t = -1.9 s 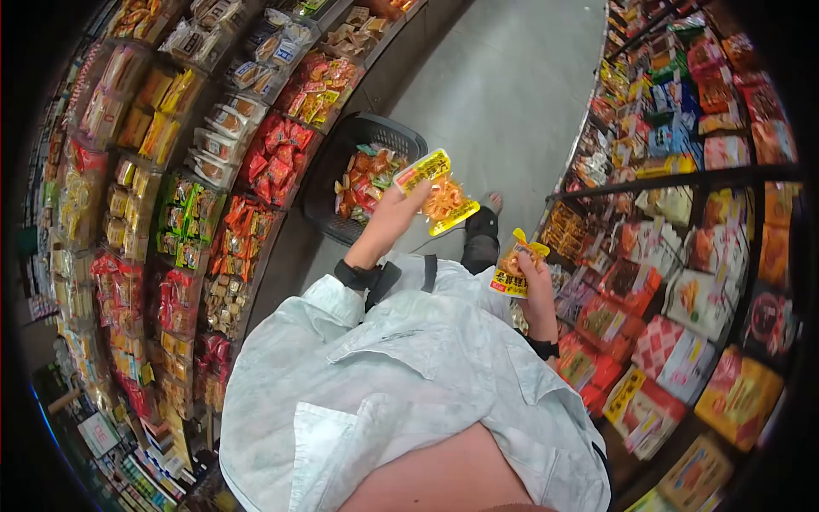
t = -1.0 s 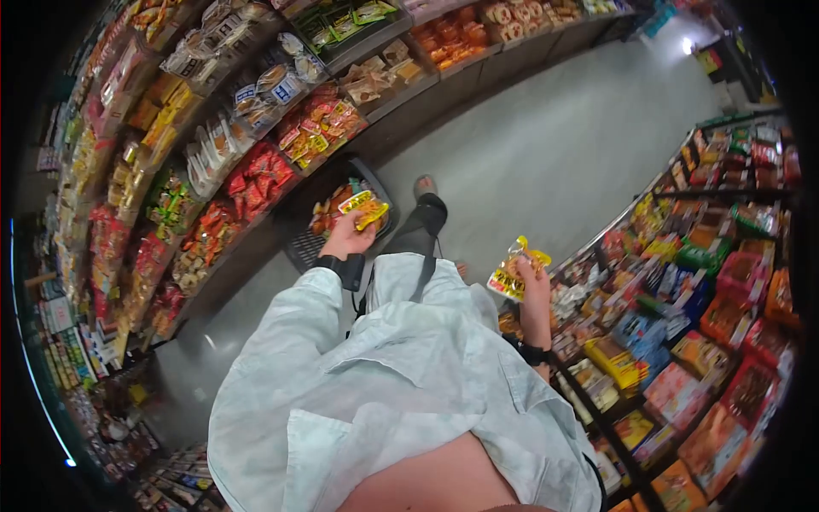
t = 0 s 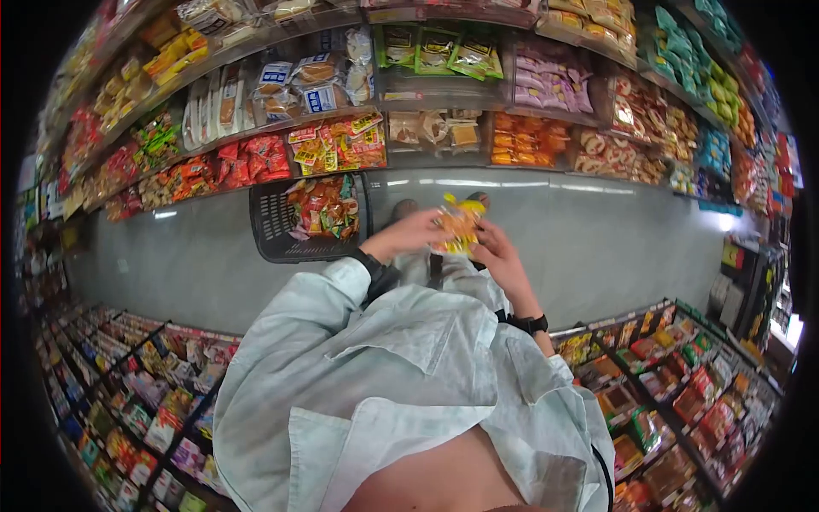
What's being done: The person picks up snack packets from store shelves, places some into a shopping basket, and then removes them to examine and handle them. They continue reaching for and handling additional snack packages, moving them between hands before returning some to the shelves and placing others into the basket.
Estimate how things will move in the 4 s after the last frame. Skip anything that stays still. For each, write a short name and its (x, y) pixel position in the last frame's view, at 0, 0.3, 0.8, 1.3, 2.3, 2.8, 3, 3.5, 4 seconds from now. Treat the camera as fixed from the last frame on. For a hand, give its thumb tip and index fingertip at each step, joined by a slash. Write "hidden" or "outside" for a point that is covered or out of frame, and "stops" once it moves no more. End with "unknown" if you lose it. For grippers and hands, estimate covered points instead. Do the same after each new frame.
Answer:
yellow snack packet: (452, 230) (362, 168) (336, 154) (336, 154) (359, 156) (369, 147) hidden hidden hidden
yellow snack packet: (467, 214) (380, 170) hidden hidden hidden hidden hidden hidden hidden
left hand: (450, 236)/(457, 226) (375, 167)/(376, 171) (376, 175)/(377, 181) (355, 224)/(359, 224) (329, 367)/(332, 361) (292, 343)/(300, 342) (274, 331)/(279, 328) (262, 328)/(267, 329) (310, 294)/(301, 292)
right hand: (472, 247)/(476, 225) (542, 209)/(539, 197) (580, 229)/(575, 222) (538, 243)/(533, 237) (336, 178)/(340, 167) (342, 164)/(341, 153) (354, 149)/(351, 143) (329, 226)/(333, 222) (296, 237)/(298, 236)

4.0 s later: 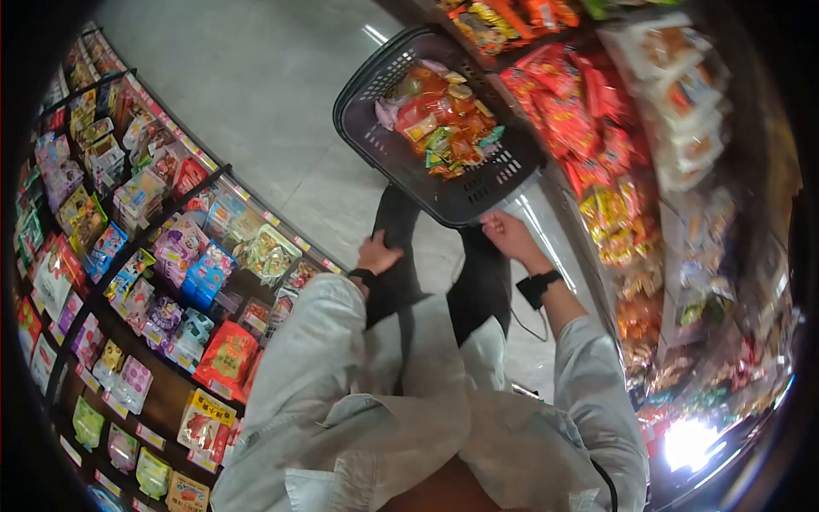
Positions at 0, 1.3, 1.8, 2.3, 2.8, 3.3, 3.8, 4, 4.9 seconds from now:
pink-red bun packet: hidden (445, 132) (484, 197) (473, 175) (478, 178) (480, 178) (481, 184) (483, 192) (455, 500)
red bun packet: (417, 123) (411, 105) (454, 183) (444, 171) (450, 177) (449, 172) (448, 170) (448, 175) (427, 504)
orange snack packet: hidden hidden hidden hidden hidden hidden (466, 142) (471, 141) (508, 439)
green and black snack packet: hidden (445, 156) (445, 156) hidden hidden hidden (445, 160) (449, 164) (439, 455)
left hand: (400, 254)/(377, 228) (399, 235)/(379, 224) (400, 235)/(381, 224) (402, 236)/(382, 224) (402, 239)/(383, 228) (402, 238)/(384, 226) (402, 237)/(384, 226) (402, 236)/(383, 225) (484, 452)/(512, 409)
right hand: (487, 228)/(484, 224) (432, 95)/(441, 98) (462, 169)/(470, 163) (455, 154)/(459, 125) (456, 161)/(450, 134) (456, 155)/(452, 146) (458, 156)/(459, 153) (466, 163)/(469, 160) (464, 461)/(475, 460)

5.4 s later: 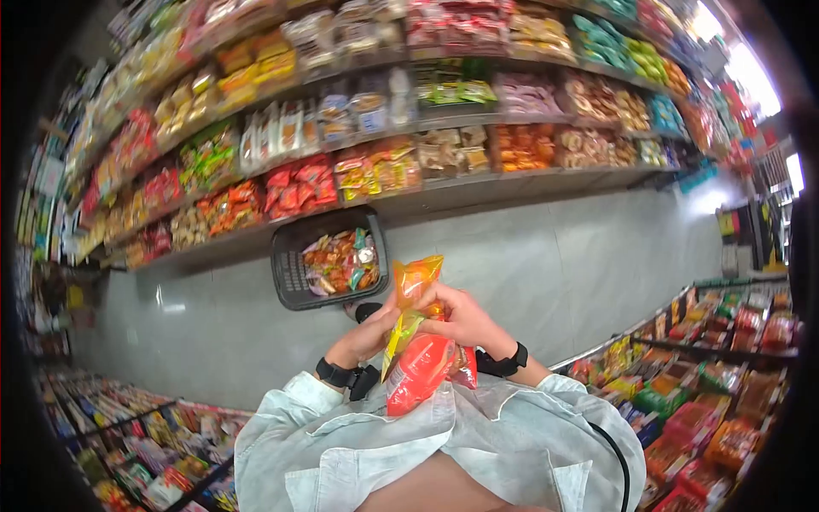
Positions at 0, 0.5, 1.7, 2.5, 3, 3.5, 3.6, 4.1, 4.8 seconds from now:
pink-red bun packet: (466, 367) (569, 350) (660, 196) (650, 178) (653, 200) (642, 185) (639, 169) (628, 119) (615, 147)
red bun packet: (420, 371) (542, 332) (644, 193) (649, 207) (637, 217) (627, 198) (624, 181) (637, 144) (627, 181)
orange snack packet: (417, 278) (575, 263) (635, 139) (630, 154) (658, 191) (643, 166) (636, 150) (611, 102) (582, 131)
green and black snack packet: (401, 338) (540, 298) (631, 178) (634, 200) (621, 208) (612, 191) (611, 175) (623, 139) (614, 180)
left hand: (397, 308)/(407, 285) (561, 278)/(554, 263) (640, 157)/(636, 169) (641, 176)/(631, 179) (634, 183)/(633, 195) (619, 169)/(618, 172) (617, 154)/(613, 156) (623, 120)/(615, 122) (613, 155)/(603, 155)
right hand: (419, 326)/(419, 309) (558, 300)/(566, 282) (643, 148)/(641, 147) (637, 157)/(632, 155) (658, 198)/(649, 198) (646, 169)/(643, 176) (640, 152)/(638, 159) (617, 112)/(614, 85) (591, 138)/(580, 121)

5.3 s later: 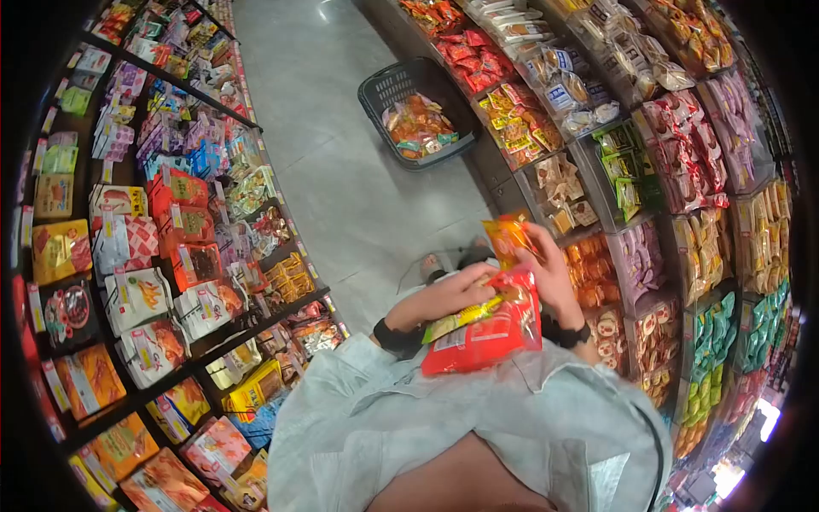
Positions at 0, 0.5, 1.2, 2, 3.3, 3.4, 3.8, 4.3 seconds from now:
pink-red bun packet: (523, 297) (418, 180) (391, 229) (495, 317) (515, 296) (487, 277) (376, 196) (300, 66)
red bun packet: (480, 339) (366, 201) (325, 208) (430, 299) (448, 313) (416, 300) (317, 240) (256, 101)
orange snack packet: (509, 238) (391, 126) (452, 190) (523, 320) hidden hidden hidden hidden
green and black snack packet: (462, 319) (350, 185) (333, 186) (439, 276) (452, 283) (413, 272) (309, 222) (255, 93)
left hand: (492, 296)/(503, 276) (363, 152)/(386, 158) (373, 184)/(393, 195) (482, 282)/(491, 283) (490, 271)/(499, 264) (450, 256)/(466, 245) (327, 191)/(356, 185) (261, 71)/(284, 76)
right hand: (518, 250)/(520, 228) (397, 137)/(397, 114) (449, 198)/(467, 190) (524, 324)/(530, 323) (505, 275)/(502, 252) (475, 258)/(473, 238) (365, 188)/(367, 179) (286, 66)/(293, 74)

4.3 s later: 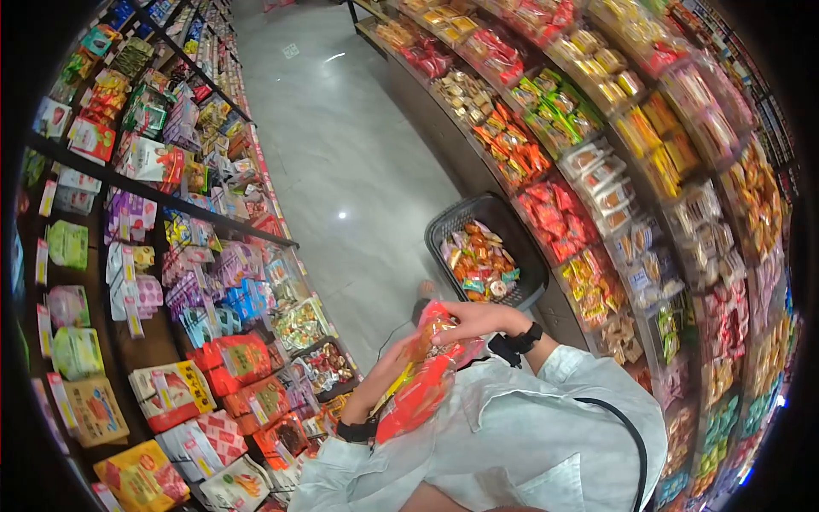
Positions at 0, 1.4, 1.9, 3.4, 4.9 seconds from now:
pink-red bun packet: (450, 335) (501, 70) (523, 57) hidden (525, 62)
red bun packet: (413, 394) (372, 91) (406, 41) (433, 44) (498, 65)
green and black snack packet: (403, 376) (372, 53) (413, 11) (409, 15) (428, 12)
left hand: (410, 354)/(421, 334) (393, 44)/(406, 56) (434, 8)/(441, 22) (426, 13)/(427, 27) (448, 10)/(451, 25)
right hand: (437, 342)/(429, 325) (509, 65)/(516, 75) (519, 53)/(536, 54) (430, 15)/(448, 16) (489, 49)/(502, 42)

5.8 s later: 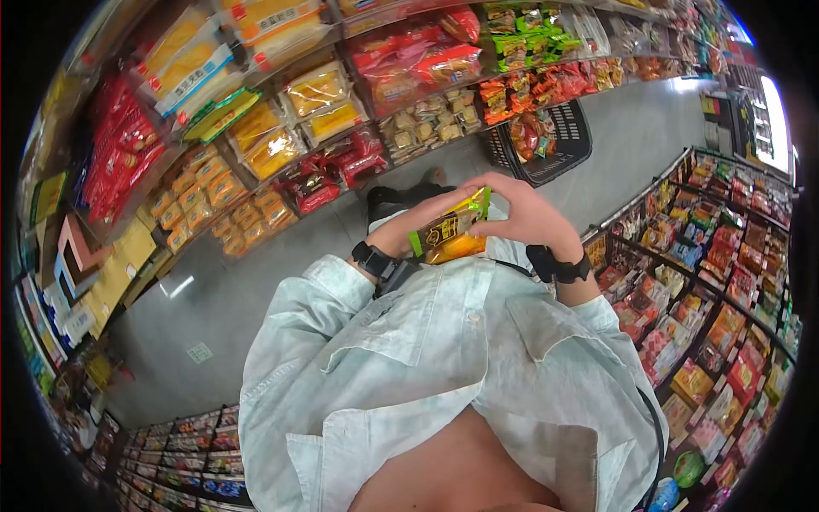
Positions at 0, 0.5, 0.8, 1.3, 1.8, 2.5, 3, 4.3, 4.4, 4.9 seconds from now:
green and black snack packet: (450, 225) (546, 212) (601, 200) (625, 207) (639, 233) (641, 280) (649, 290) (705, 215) (704, 212) (711, 168)
orange snack packet: (457, 248) (519, 242) (564, 243) (596, 228) (612, 184) (647, 266) (655, 276) (696, 180) (695, 171) (656, 93)
red-edged round pastry packet: hidden hidden hidden hidden (610, 158) (647, 255) (654, 276) (706, 206) (705, 203) (710, 160)
left hand: (466, 196)/(486, 204) (529, 194)/(532, 212) (582, 218)/(571, 217) (596, 244)/(603, 222) (619, 174)/(613, 179) (654, 270)/(649, 261) (661, 277)/(657, 271) (699, 181)/(693, 175) (697, 171)/(692, 165) (656, 93)/(653, 89)
right hand: (477, 228)/(466, 188) (555, 218)/(554, 201) (611, 204)/(609, 184) (633, 213)/(634, 204) (647, 232)/(643, 224) (644, 274)/(643, 257) (655, 285)/(652, 278) (708, 209)/(704, 206) (707, 206)/(702, 204) (713, 162)/(709, 162)

